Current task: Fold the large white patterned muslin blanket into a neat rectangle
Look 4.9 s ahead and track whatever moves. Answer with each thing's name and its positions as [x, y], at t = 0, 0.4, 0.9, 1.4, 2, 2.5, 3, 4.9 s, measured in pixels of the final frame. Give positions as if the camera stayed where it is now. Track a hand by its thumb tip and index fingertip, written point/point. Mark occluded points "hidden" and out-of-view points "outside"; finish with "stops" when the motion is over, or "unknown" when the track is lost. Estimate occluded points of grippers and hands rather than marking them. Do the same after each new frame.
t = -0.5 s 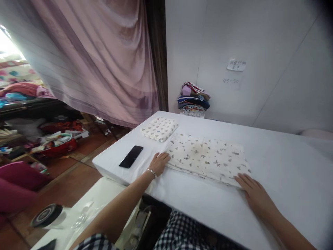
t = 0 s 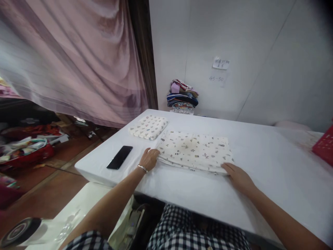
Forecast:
large white patterned muslin blanket: [194, 151] [194, 150] [208, 140] [205, 161] stops
left hand: [153, 159]/[160, 155] [156, 150]/[161, 146] [150, 107]/[153, 100] [176, 132]/[174, 130] [179, 136]/[177, 132] [189, 141]/[186, 136] [169, 144]/[168, 144] [175, 137]/[173, 137]
right hand: [234, 175]/[223, 166] [235, 169]/[225, 162] [276, 135]/[279, 120] [234, 143]/[236, 141] [237, 143]/[237, 143] [218, 147]/[218, 142] [219, 148]/[219, 143] [232, 169]/[228, 166]

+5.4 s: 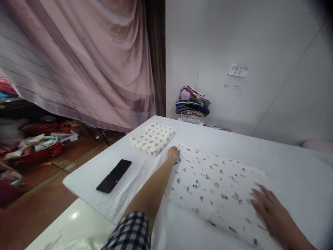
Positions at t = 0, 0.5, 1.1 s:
large white patterned muslin blanket: [216, 191] [215, 187] [213, 182]
left hand: [178, 152]/[178, 151] [177, 151]/[178, 150] [189, 162]/[186, 154]

